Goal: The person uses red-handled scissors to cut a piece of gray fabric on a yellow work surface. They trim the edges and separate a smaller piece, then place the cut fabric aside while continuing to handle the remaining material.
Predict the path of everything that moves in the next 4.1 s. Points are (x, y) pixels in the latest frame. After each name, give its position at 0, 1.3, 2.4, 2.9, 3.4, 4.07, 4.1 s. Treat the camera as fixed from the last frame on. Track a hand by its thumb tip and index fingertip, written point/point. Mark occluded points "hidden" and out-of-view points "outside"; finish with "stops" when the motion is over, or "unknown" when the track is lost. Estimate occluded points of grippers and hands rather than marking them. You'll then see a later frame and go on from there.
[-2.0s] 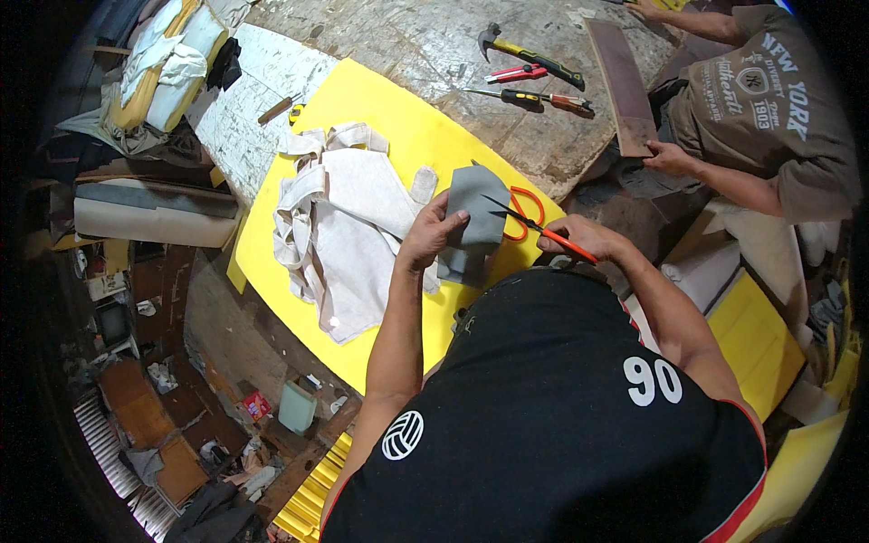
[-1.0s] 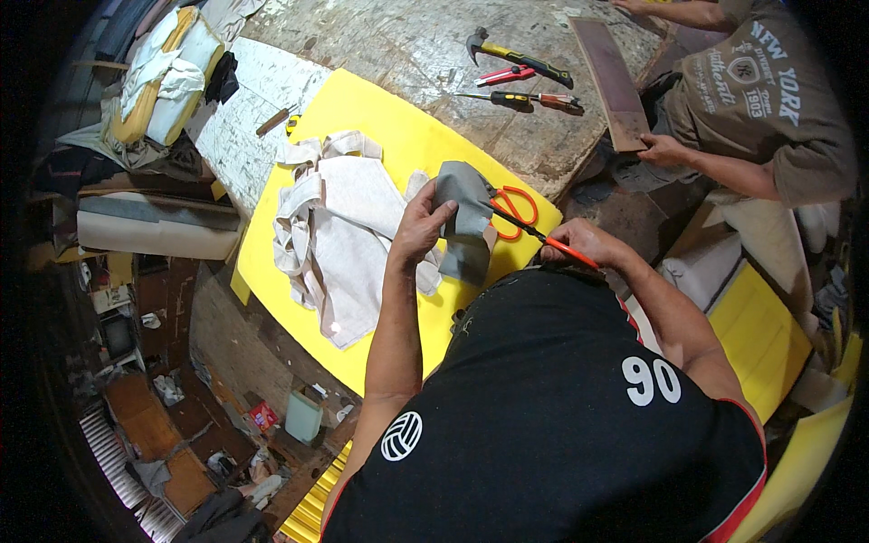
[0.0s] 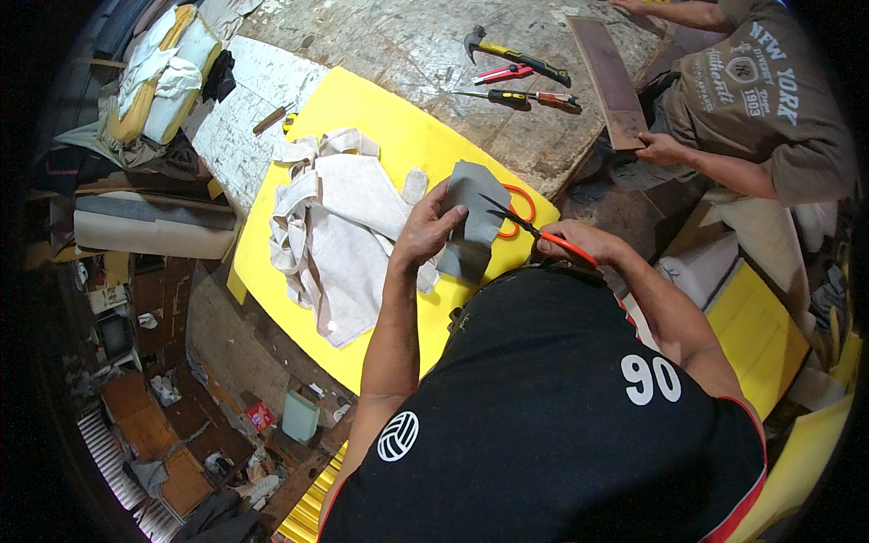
red-handled scissors: (534, 231) (535, 229) (629, 106) (614, 105) (577, 219) (528, 338) (526, 336)
gray fabric strip: (474, 217) (468, 214) (416, 173) stops
brown sandpaper-covered board: (610, 81) (610, 81) (610, 81) (595, 87) (550, 186) (456, 327) (456, 328)
left hand: (468, 207)/(465, 178) (459, 204)/(455, 175) (441, 274)/(398, 264) (424, 273)/(402, 263) (469, 251)/(467, 241) (421, 351)/(415, 347) (421, 350)/(413, 345)
right hand: (536, 249)/(547, 252) (538, 253)/(547, 254) (630, 106)/(644, 104) (605, 110)/(608, 113) (558, 221)/(565, 226) (512, 347)/(528, 342) (510, 345)/(526, 340)

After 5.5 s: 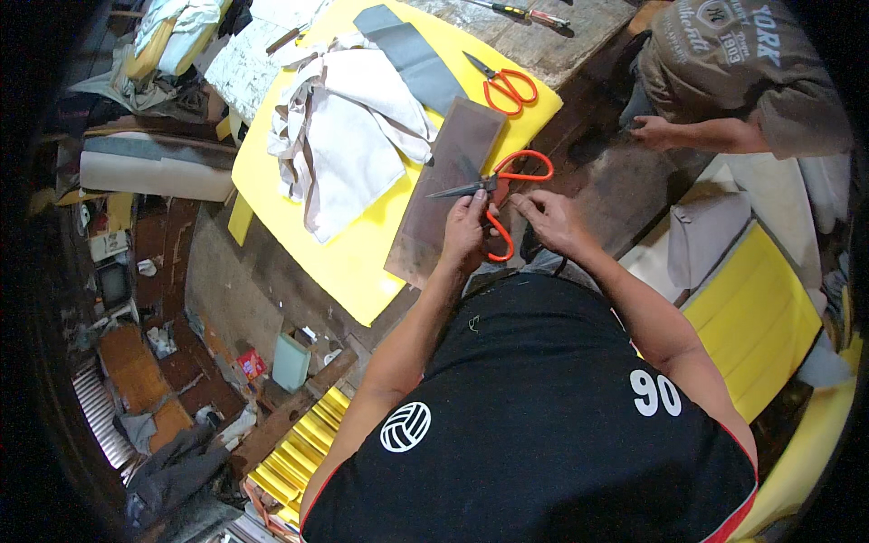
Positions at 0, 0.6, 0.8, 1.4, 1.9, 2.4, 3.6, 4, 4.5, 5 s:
red-handled scissors: (492, 183) (507, 199) (492, 195) (490, 198) (485, 182) (490, 191) (484, 178) (489, 181) (487, 178) (493, 190)
left hand: (487, 195)/(494, 206) (465, 240)/(462, 218) (461, 207)/(454, 184) (474, 204)/(470, 177) (470, 193)/(469, 165) (467, 200)/(470, 169) (462, 185)/(465, 152) (463, 188)/(469, 154) (463, 179)/(470, 150) (465, 189)/(476, 159)
right hand: (517, 196)/(520, 201) (504, 209)/(517, 208) (498, 196)/(504, 192) (492, 207)/(503, 201) (489, 196)/(495, 189) (489, 201)/(498, 194) (494, 205)/(501, 199) (492, 202)/(501, 204) (492, 199)/(499, 210) (495, 207)/(504, 216)

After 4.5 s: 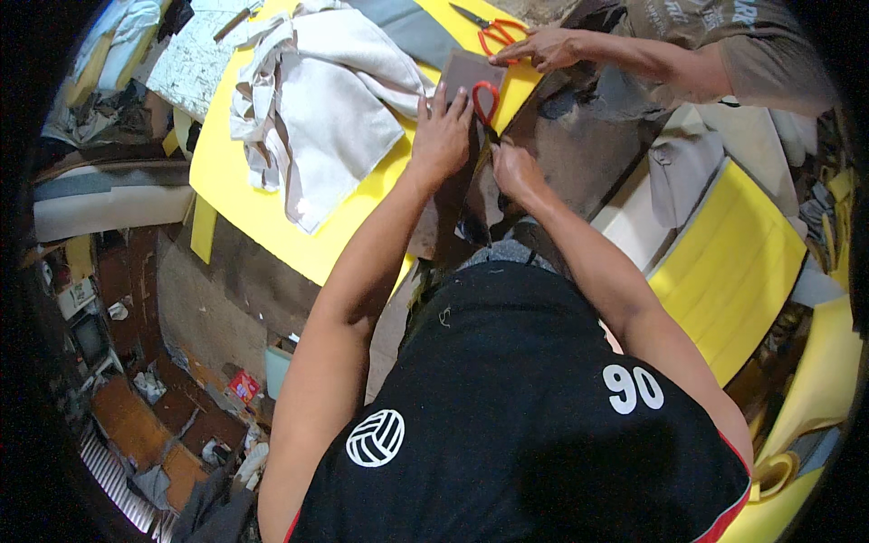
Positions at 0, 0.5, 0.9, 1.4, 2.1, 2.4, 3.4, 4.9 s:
red-handled scissors: (490, 132) (498, 144) (496, 138) (499, 163) (489, 136) (495, 158) (486, 145) (488, 143)
left hand: (466, 134)/(470, 103) (468, 145)/(479, 112) (470, 137)/(480, 107) (468, 162)/(478, 131) (469, 142)/(470, 110) (470, 158)/(472, 125) (464, 150)/(468, 118) (471, 152)/(469, 117)
right hand: (497, 154)/(504, 165) (501, 162)/(510, 171) (502, 159)/(511, 169) (503, 178)/(509, 183) (495, 160)/(501, 162) (499, 175)/(505, 177) (492, 168)/(498, 172) (496, 170)/(501, 168)

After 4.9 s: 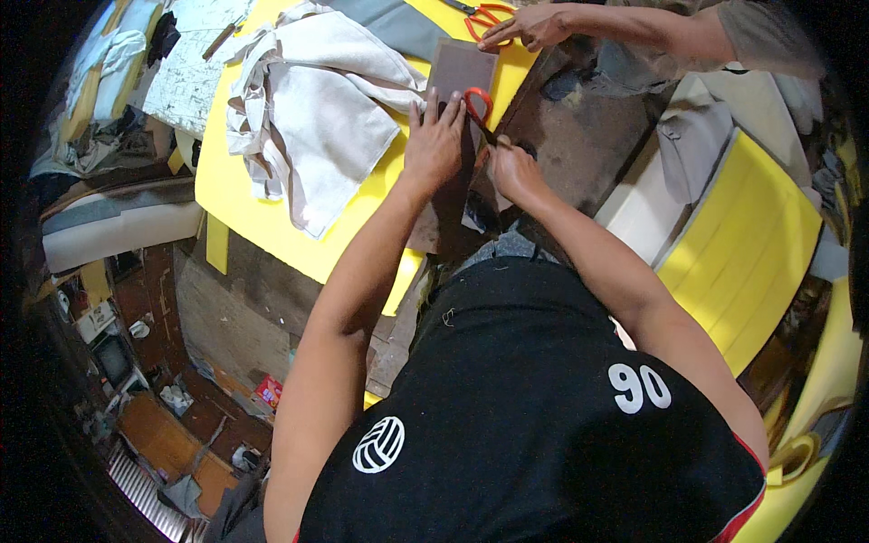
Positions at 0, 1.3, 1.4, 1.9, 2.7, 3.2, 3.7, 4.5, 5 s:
red-handled scissors: (486, 133) (477, 194) (479, 195) (482, 200) (482, 201) (488, 152) (502, 175) (498, 137) (481, 120)
left hand: (469, 144)/(463, 108) (443, 162)/(456, 150) (444, 162)/(458, 152) (439, 160)/(462, 159) (424, 161)/(455, 158) (489, 217)/(493, 201) (477, 196)/(499, 195) (476, 153)/(471, 121) (466, 143)/(464, 106)
right hand: (497, 159)/(503, 157) (494, 180)/(482, 240) (491, 184)/(482, 240) (487, 192)/(486, 236) (487, 194)/(488, 237) (488, 163)/(488, 180) (515, 179)/(507, 149) (503, 152)/(516, 152) (494, 143)/(508, 146)

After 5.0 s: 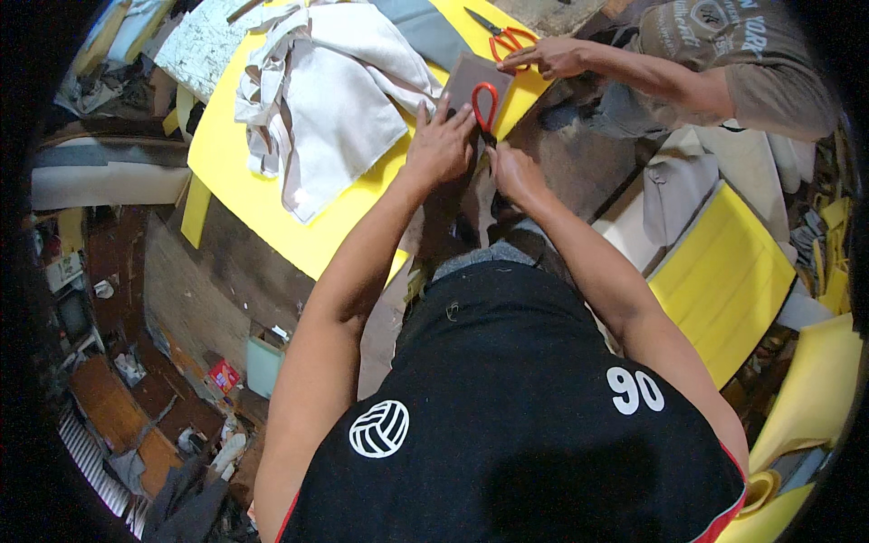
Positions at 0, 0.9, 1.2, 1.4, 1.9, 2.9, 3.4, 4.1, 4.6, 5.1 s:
red-handled scissors: (487, 136) (495, 178) (491, 151) (492, 170) (488, 150) (484, 192) (480, 183) (481, 197) (480, 188) (482, 150)
left hand: (469, 154)/(474, 119) (459, 181)/(476, 151) (457, 164)/(476, 130) (461, 179)/(477, 147) (461, 164)/(472, 132) (452, 193)/(467, 163) (450, 192)/(464, 160) (450, 198)/(465, 166) (449, 196)/(464, 165) (452, 164)/(468, 132)
right hand: (495, 160)/(506, 165) (495, 186)/(506, 189) (494, 170)/(504, 173) (493, 185)/(502, 188) (489, 172)/(497, 178) (487, 201)/(492, 206) (482, 201)/(489, 204) (483, 209)/(490, 208) (483, 207)/(490, 206) (485, 177)/(493, 177)

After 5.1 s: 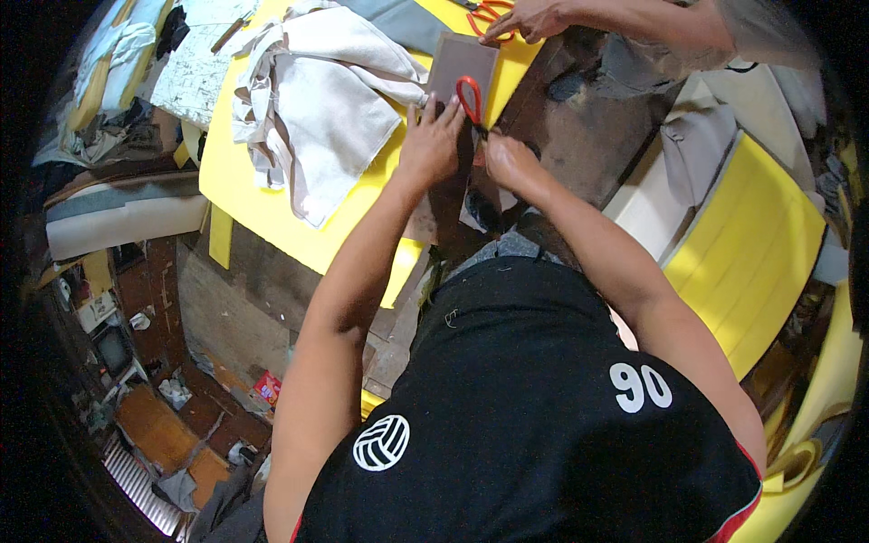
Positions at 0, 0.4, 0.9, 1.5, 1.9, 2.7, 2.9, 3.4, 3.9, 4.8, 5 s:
red-handled scissors: (479, 128) (483, 130) (476, 116) (492, 165) (492, 162) (495, 124) (487, 168) (462, 185) (463, 192) (436, 172) (450, 156)
left hand: (452, 147)/(461, 112) (455, 149)/(462, 113) (449, 135)/(459, 98) (462, 172)/(472, 139) (469, 165)/(471, 135) (429, 127)/(416, 96) (431, 149)/(437, 132) (420, 164)/(436, 153) (413, 167)/(442, 164) (434, 187)/(446, 194) (459, 174)/(463, 180)
right hand: (488, 154)/(498, 153) (488, 156)/(498, 156) (488, 142)/(498, 143) (502, 178)/(507, 178) (500, 171)/(506, 175) (495, 133)/(514, 151) (492, 156)/(498, 195) (470, 182)/(482, 224) (473, 195)/(487, 232) (479, 184)/(486, 157) (477, 197)/(481, 163)

